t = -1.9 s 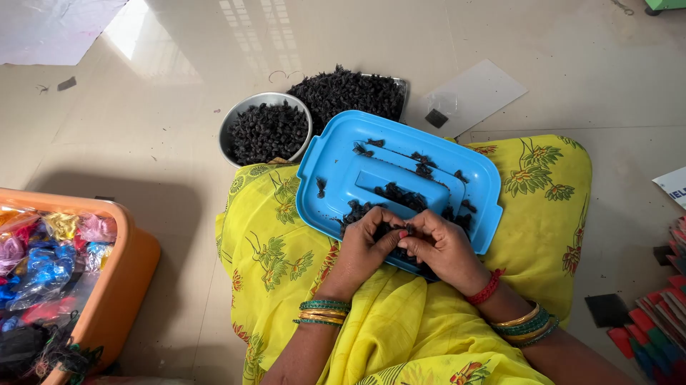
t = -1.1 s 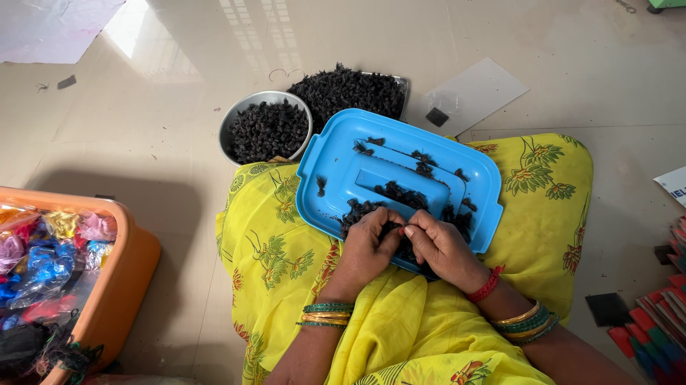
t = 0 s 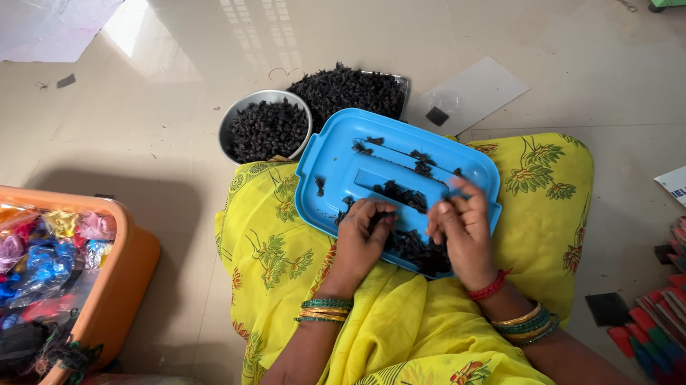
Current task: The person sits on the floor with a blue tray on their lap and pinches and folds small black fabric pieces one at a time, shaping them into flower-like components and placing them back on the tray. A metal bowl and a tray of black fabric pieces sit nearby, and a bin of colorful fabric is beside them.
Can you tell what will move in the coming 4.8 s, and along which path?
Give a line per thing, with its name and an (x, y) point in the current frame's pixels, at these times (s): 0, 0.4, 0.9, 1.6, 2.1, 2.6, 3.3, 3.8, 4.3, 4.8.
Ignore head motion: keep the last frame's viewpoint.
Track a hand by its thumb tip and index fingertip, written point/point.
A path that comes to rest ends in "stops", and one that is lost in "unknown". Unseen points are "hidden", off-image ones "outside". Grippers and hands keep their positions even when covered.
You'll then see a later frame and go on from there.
small black fabric pieces on a thread: (383, 218) (388, 223) (402, 228) (405, 226) (404, 226) (390, 219) (399, 226) stops
left hand: (389, 219)/(392, 209) (398, 229)/(397, 211) (403, 232)/(401, 209) (404, 232)/(403, 221) (405, 230)/(400, 224) (396, 221)/(397, 210) (401, 230)/(394, 194) (409, 240)/(409, 207) (395, 236)/(390, 232) (400, 231)/(389, 231)
right hand: (445, 206)/(450, 182) (419, 227)/(415, 207) (408, 238)/(409, 231) (413, 230)/(414, 228) (414, 228)/(415, 227) (417, 227)/(414, 218) (400, 245)/(397, 219) (413, 231)/(414, 226) stops

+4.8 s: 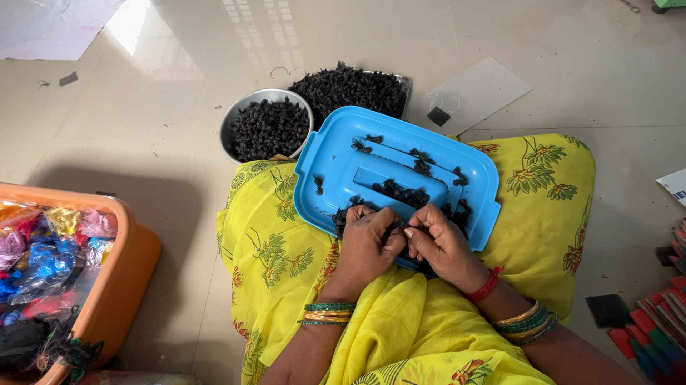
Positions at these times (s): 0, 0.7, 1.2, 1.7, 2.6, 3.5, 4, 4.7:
small black fabric pieces on a thread: (401, 227) (392, 221) (384, 220) (399, 224) (402, 224) (384, 217) (398, 229) (402, 225)
left hand: (400, 230)/(389, 230) (395, 218)/(390, 212) (401, 223)/(389, 223) (400, 227)/(391, 231) (397, 229)/(393, 224) (392, 219)/(395, 207) (401, 235)/(394, 191) (396, 231)/(396, 222)
right hand: (409, 232)/(412, 229) (407, 240)/(405, 234) (426, 216)/(435, 189) (403, 238)/(403, 224) (412, 232)/(411, 233) (432, 214)/(437, 195) (406, 237)/(393, 220) (405, 232)/(407, 226)

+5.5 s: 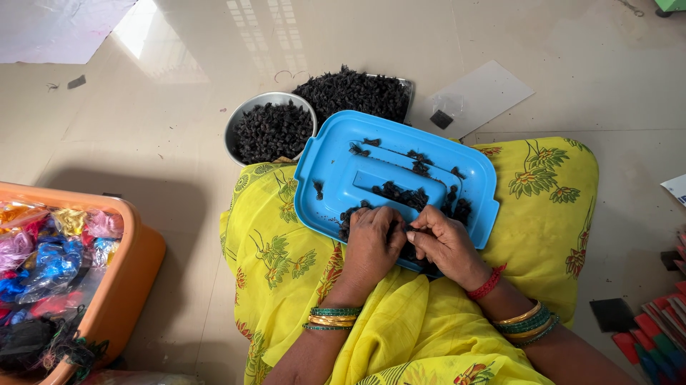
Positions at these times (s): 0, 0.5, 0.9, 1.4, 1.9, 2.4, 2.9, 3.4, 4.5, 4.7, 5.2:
small black fabric pieces on a thread: (404, 228) (388, 220) (385, 219) (398, 227) (397, 230) (400, 230) (401, 233) (404, 231) (381, 221) (393, 227) (401, 237)
left hand: (401, 231)/(397, 223) (393, 220)/(394, 208) (382, 220)/(395, 199) (397, 230)/(400, 202) (396, 233)/(394, 210) (399, 231)/(400, 225) (394, 241)/(395, 234) (400, 236)/(400, 227) (393, 224)/(384, 202) (400, 231)/(391, 207) (405, 245)/(404, 214)
right hand: (411, 233)/(415, 232) (422, 225)/(413, 214) (428, 217)/(427, 199) (403, 240)/(394, 216) (404, 240)/(399, 229) (403, 240)/(408, 233) (407, 238)/(407, 235) (410, 233)/(413, 233) (434, 215)/(462, 169) (405, 243)/(399, 216) (407, 244)/(408, 235)

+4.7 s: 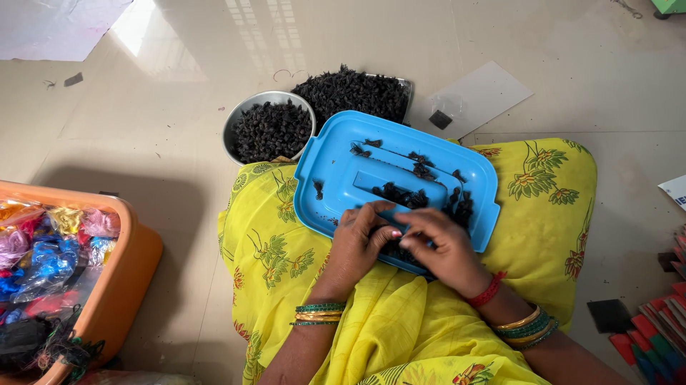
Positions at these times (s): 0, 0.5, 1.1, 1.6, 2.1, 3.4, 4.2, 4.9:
small black fabric pieces on a thread: (393, 227) (401, 237) (399, 233) (374, 217) (376, 217) (393, 227) (391, 228) (400, 230)
left hand: (400, 230)/(391, 207) (405, 245)/(404, 214) (397, 237)/(393, 219) (379, 215)/(371, 204) (373, 222)/(378, 198) (392, 230)/(389, 198) (387, 221)/(383, 190) (395, 238)/(399, 221)
right hand: (404, 243)/(399, 216) (406, 244)/(407, 235) (406, 242)/(407, 233) (407, 260)/(406, 255) (430, 215)/(433, 206) (398, 245)/(393, 220) (400, 241)/(394, 229) (408, 235)/(408, 231)

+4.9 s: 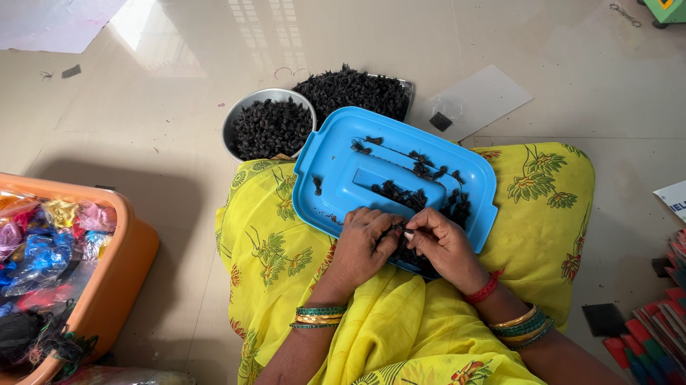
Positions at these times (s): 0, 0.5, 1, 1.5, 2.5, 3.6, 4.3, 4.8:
left hand: (397, 237)/(402, 220) (401, 241)/(396, 229) (397, 243)/(397, 232) (404, 235)/(399, 229) (396, 226)/(397, 222) (404, 230)/(397, 237) (400, 235)/(399, 228) (400, 233)/(398, 227)

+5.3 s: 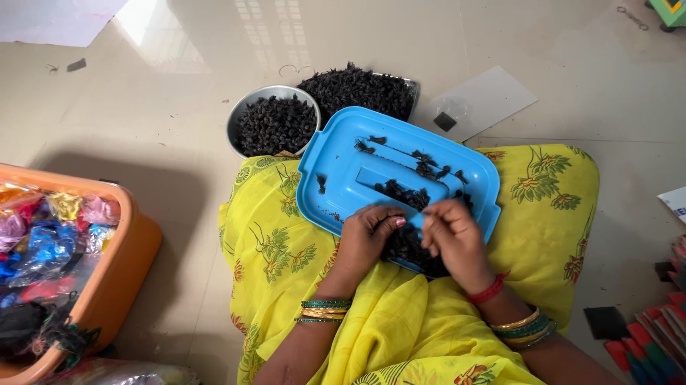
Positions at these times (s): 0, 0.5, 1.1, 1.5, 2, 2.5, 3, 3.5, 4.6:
small black fabric pieces on a thread: (393, 219) (386, 218) (404, 226) (404, 226) (406, 226) (386, 215) (382, 214) (405, 225) (409, 227)
left hand: (401, 221)/(401, 211) (394, 219)/(393, 213) (404, 229)/(403, 230) (401, 232)/(400, 227) (401, 230)/(399, 222) (395, 217)/(393, 210) (392, 215)/(394, 211) (407, 232)/(405, 218) (397, 224)/(392, 215)
right hand: (431, 219)/(428, 214) (440, 209)/(451, 187) (406, 236)/(408, 225) (410, 231)/(414, 225) (412, 234)/(412, 233) (432, 220)/(431, 214) (437, 211)/(440, 195) (414, 231)/(409, 222) (415, 236)/(419, 238)

